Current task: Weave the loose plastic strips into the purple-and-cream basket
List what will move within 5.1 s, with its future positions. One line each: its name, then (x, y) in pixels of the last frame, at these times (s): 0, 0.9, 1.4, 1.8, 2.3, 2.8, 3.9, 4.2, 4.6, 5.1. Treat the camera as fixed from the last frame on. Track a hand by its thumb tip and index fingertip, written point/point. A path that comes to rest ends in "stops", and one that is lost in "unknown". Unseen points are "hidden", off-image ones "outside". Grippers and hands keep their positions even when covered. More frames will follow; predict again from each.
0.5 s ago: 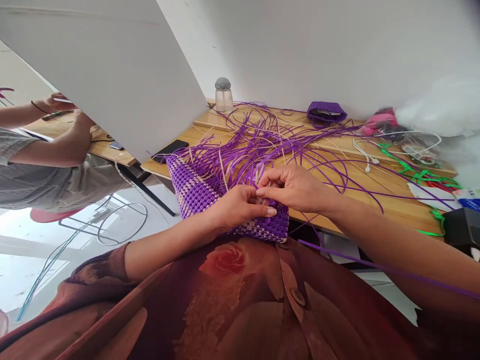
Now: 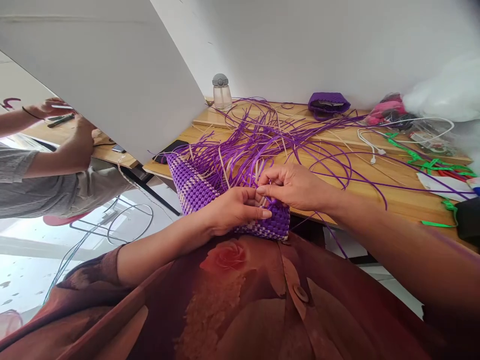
purple-and-cream woven basket: (222, 195) (223, 195) (222, 193) (220, 195) (220, 194) (220, 192) (223, 190) (237, 186) (237, 190) (231, 192)
left hand: (278, 216)/(271, 210) (275, 206)/(268, 207) (273, 205)/(266, 205) (271, 202)/(265, 201) (274, 203)/(265, 206) (276, 197)/(264, 205) (284, 221)/(282, 218) (313, 251)/(306, 250) (315, 235)/(306, 236) (298, 218)/(288, 212)
right hand: (260, 190)/(263, 196) (265, 196)/(265, 196) (275, 224)/(269, 222) (278, 234)/(277, 235) (270, 228)/(272, 231) (284, 202)/(277, 197) (297, 179)/(289, 185) (398, 122)/(400, 131) unknown

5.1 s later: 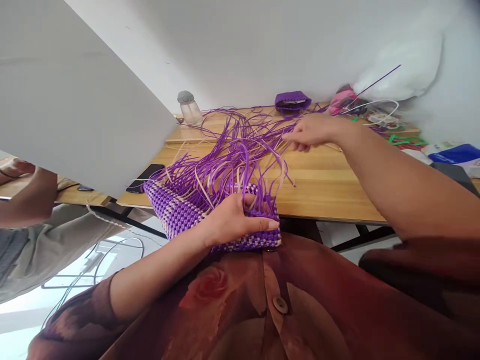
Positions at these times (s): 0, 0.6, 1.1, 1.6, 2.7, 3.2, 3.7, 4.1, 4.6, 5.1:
purple-and-cream woven basket: (211, 212) (216, 214) (212, 215) (214, 211) (223, 213) (217, 213) (218, 220) (212, 219) stops
left hand: (282, 225)/(274, 219) (279, 204)/(271, 218) (282, 224)/(264, 225) (267, 225)/(261, 222) (277, 225)/(271, 213) (265, 195)/(262, 209) (170, 174)/(152, 146) (240, 226)/(235, 215) (242, 232)/(236, 212) (243, 237)/(238, 214)
right hand: (276, 143)/(292, 152) (272, 205)/(263, 195) (270, 212)/(250, 195) (262, 204)/(249, 195) (275, 202)/(274, 207) (271, 201)/(265, 202) (271, 208)/(262, 208) (270, 211)/(262, 210) (271, 211)/(261, 211) (277, 209)/(271, 216)

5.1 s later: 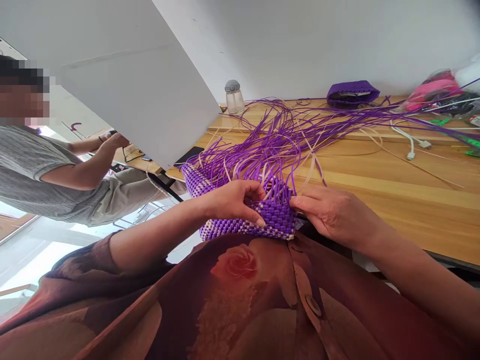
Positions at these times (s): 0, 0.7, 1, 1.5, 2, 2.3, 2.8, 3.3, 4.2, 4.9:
long purple plastic strip: hidden hidden hidden hidden hidden hidden hidden (303, 233) (292, 230) (299, 232)
left hand: (266, 225)/(264, 204) (287, 209)/(266, 209) (293, 222)/(283, 216) (287, 219)/(282, 211) (292, 219)/(287, 210) (294, 218)/(285, 212) (287, 214)/(276, 212) (285, 219)/(271, 218) (277, 221)/(263, 221) (277, 216)/(268, 215)
right hand: (306, 208)/(297, 214) (309, 197)/(307, 201) (305, 197)/(306, 204) (294, 192)/(291, 193) (294, 201)/(290, 203) (285, 199)/(282, 199) (280, 206)/(278, 208) (291, 206)/(277, 209) (285, 212)/(279, 219) (279, 205)/(278, 208)

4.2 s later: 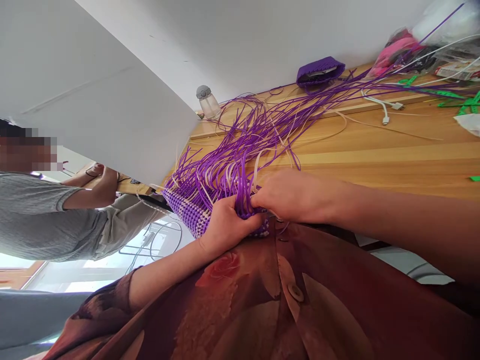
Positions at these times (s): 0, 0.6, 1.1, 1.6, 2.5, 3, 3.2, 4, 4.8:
purple-and-cream woven basket: (216, 208) (215, 207) (213, 208) (212, 208) (237, 191) (221, 206) (218, 208) (212, 210) (210, 211)
long purple plastic strip: (279, 220) (283, 221) (312, 189) (366, 131) (366, 131) (366, 131) (366, 131) (366, 131) (365, 154)
left hand: (263, 215)/(251, 218) (262, 211)/(255, 211) (263, 207)/(253, 208) (262, 205)/(248, 204) (319, 252)/(317, 257) (273, 211)/(252, 209) (268, 213)/(257, 207) (260, 209)/(251, 204) (259, 203)/(252, 199)
right hand: (269, 205)/(265, 213) (260, 200)/(261, 202) unknown

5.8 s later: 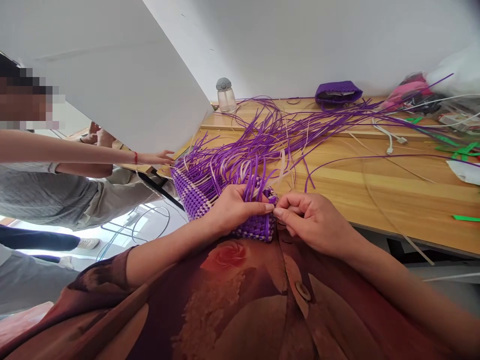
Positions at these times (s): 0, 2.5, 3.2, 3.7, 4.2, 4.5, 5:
long purple plastic strip: (353, 157) (366, 200) (358, 179) (319, 179) (330, 180) (336, 180) (344, 181)
left hand: (275, 208)/(266, 205) (274, 206)/(263, 203) (272, 207)/(264, 204) (274, 208)/(266, 206) (272, 208)/(263, 207) (279, 198)/(269, 193) (282, 200)/(270, 196)
right hand: (274, 208)/(280, 221) (297, 233)/(295, 235) (272, 198)/(269, 193) (277, 211)/(289, 217) unknown

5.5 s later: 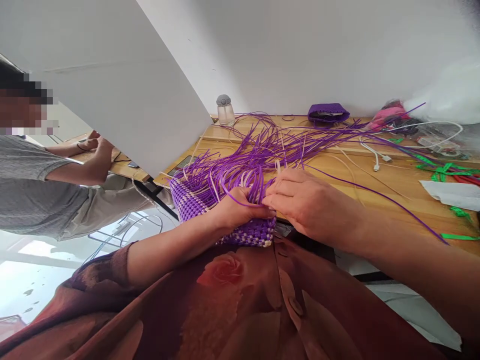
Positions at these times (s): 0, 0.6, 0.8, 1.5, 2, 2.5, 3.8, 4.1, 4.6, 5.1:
long purple plastic strip: (367, 189) (338, 206) (336, 167) (382, 318) (361, 271) (353, 302) (359, 329) (352, 346) outside outside
left hand: (278, 216)/(272, 207) (280, 218)/(276, 210) (280, 218)/(276, 208) (271, 208)/(264, 208) (270, 208)/(267, 206) (270, 211)/(259, 209) (269, 216)/(262, 214) (267, 216)/(258, 213) (262, 216)/(254, 213) (261, 218)/(254, 217)
right hand: (275, 204)/(272, 212) (276, 205)/(268, 215) (269, 202)/(269, 210) (258, 199)/(258, 207) (253, 198)/(255, 206) (273, 211)/(266, 209) (280, 210)/(277, 217) (277, 207)/(269, 214) (267, 230)/(270, 228) (274, 243)/(279, 245)

